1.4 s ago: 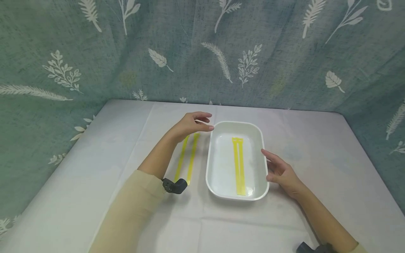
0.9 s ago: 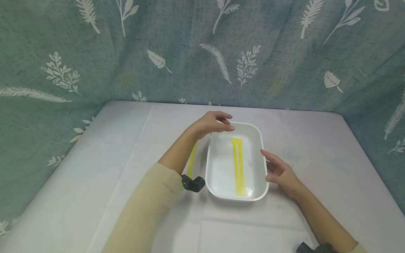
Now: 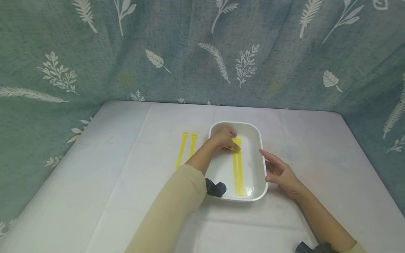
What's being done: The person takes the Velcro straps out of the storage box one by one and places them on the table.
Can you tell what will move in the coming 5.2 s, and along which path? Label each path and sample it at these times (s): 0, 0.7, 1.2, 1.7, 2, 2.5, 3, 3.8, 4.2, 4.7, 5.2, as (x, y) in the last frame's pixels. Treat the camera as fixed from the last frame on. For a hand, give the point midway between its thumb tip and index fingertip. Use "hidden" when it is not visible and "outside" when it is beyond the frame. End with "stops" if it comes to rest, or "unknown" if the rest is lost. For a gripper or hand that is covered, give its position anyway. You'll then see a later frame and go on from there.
yellow Velcro strap: (240, 167) (247, 169) (250, 169) (254, 159) (256, 155) (253, 146) (252, 141) (236, 135) (223, 138) (207, 145) (188, 151)
left hand: (230, 143) (238, 146) (240, 148) (246, 139) (249, 133) (250, 125) (248, 123) (233, 117) (220, 120) (205, 127) (186, 133)

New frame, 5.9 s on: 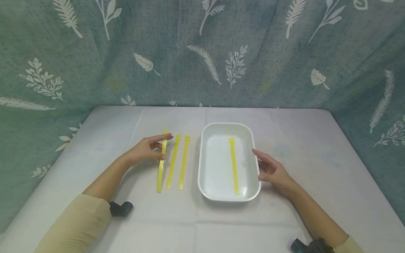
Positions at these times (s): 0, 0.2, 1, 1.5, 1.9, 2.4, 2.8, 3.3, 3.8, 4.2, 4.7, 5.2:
left hand: (163, 146) (163, 148) (161, 149) (164, 137) (177, 125) (200, 125) (217, 131) (223, 139) (224, 144) (225, 148) (227, 148) (229, 145)

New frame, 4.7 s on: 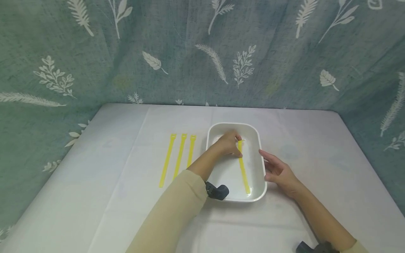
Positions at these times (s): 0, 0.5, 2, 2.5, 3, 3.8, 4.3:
yellow Velcro strap: (243, 167) (244, 163) (243, 154) (237, 148) (228, 145) (197, 148) (175, 153)
left hand: (233, 148) (235, 145) (238, 134) (233, 127) (224, 124) (194, 127) (173, 129)

